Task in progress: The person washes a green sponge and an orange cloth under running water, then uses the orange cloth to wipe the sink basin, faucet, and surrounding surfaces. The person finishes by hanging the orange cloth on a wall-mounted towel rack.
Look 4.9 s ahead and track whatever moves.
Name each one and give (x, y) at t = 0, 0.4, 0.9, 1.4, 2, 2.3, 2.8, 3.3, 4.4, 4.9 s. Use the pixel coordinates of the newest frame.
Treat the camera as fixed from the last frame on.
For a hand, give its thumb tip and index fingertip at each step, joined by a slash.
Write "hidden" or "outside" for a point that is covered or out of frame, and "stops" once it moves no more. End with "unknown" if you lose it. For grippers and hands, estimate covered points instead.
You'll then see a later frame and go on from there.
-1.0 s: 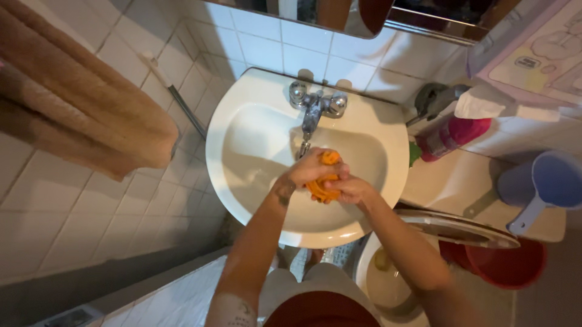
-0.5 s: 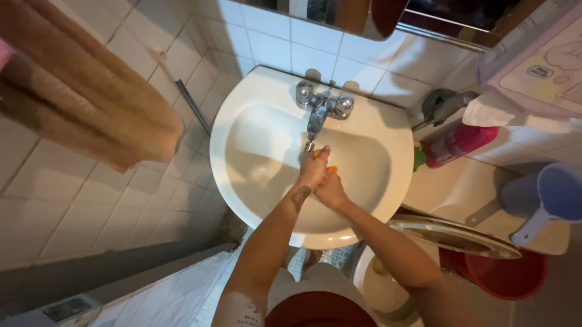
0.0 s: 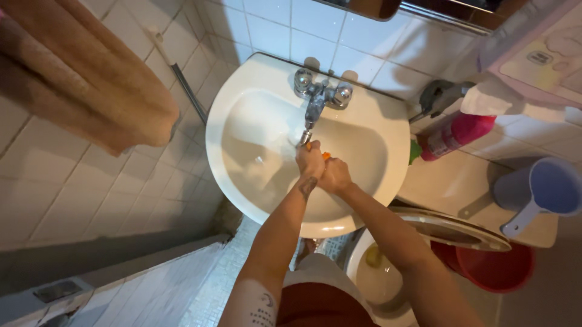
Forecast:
orange cloth: (325, 157) (331, 151) (340, 177) (297, 171) outside outside (94, 257) hidden outside outside
left hand: (316, 143)/(312, 145) (331, 135)/(331, 120) (313, 149)/(311, 145) (254, 114)/(244, 84) (184, 125)/(166, 102) (163, 122)/(150, 67) (117, 168)/(127, 152) unknown
right hand: (309, 176)/(321, 171) (322, 164)/(320, 141) (390, 124)/(382, 124) (330, 82)/(326, 81) (141, 147)/(147, 69) (168, 63)/(105, 16) outside outside unknown

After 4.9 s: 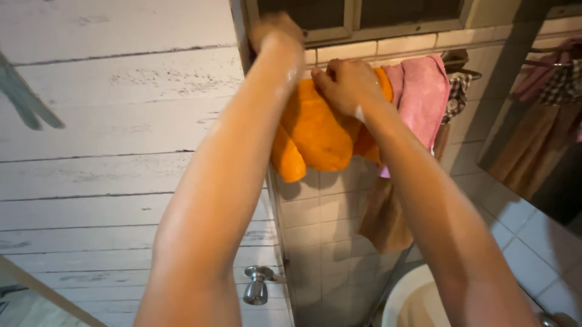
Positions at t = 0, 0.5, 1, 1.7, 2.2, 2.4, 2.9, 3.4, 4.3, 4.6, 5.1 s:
orange cloth: (323, 127) (325, 118) (331, 105) (246, 97) (285, 109) (242, 109) (281, 121) stops
pink towel: (418, 102) (418, 102) (418, 102) (418, 102) (418, 102) (418, 102) (418, 102) (331, 133) (329, 117) stops
brown hand towel with checkered top: (389, 211) (389, 211) (389, 211) (389, 211) (389, 211) (389, 211) (389, 211) (389, 211) (389, 211) (421, 157) (444, 188)
white wood-plank door: (118, 154) (117, 148) (104, 117) (163, 119) (163, 119) (163, 119) (163, 119) (158, 185) (262, 202) stops
left hand: (286, 77)/(279, 34) (283, 98)/(280, 81) (253, 98)/(243, 112) (267, 89)/(254, 76) (291, 85)/(273, 71) (341, 104)/(321, 80) (321, 202)/(293, 177) (316, 170)/(292, 167) (340, 187)/(338, 174) (403, 208)/(406, 195) (466, 271)/(453, 237)
right hand: (318, 72)/(331, 79) (299, 124)/(297, 103) (262, 119)/(258, 89) (278, 104)/(283, 86) (285, 102)/(290, 77) (293, 111)/(291, 79) (422, 115)/(450, 95) (327, 106)/(319, 87) (465, 237)/(479, 227) (444, 218)/(452, 213) (453, 208)/(463, 198)

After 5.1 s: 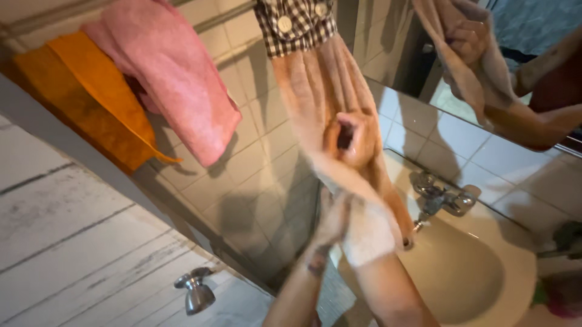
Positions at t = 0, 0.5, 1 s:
brown hand towel with checkered top: (327, 123) (331, 118) (326, 138)
left hand: (363, 192)/(347, 165) (359, 181)/(357, 169) (343, 154)/(335, 144)
right hand: (340, 141)/(345, 127) (384, 192)/(372, 168) (331, 197)/(330, 176)

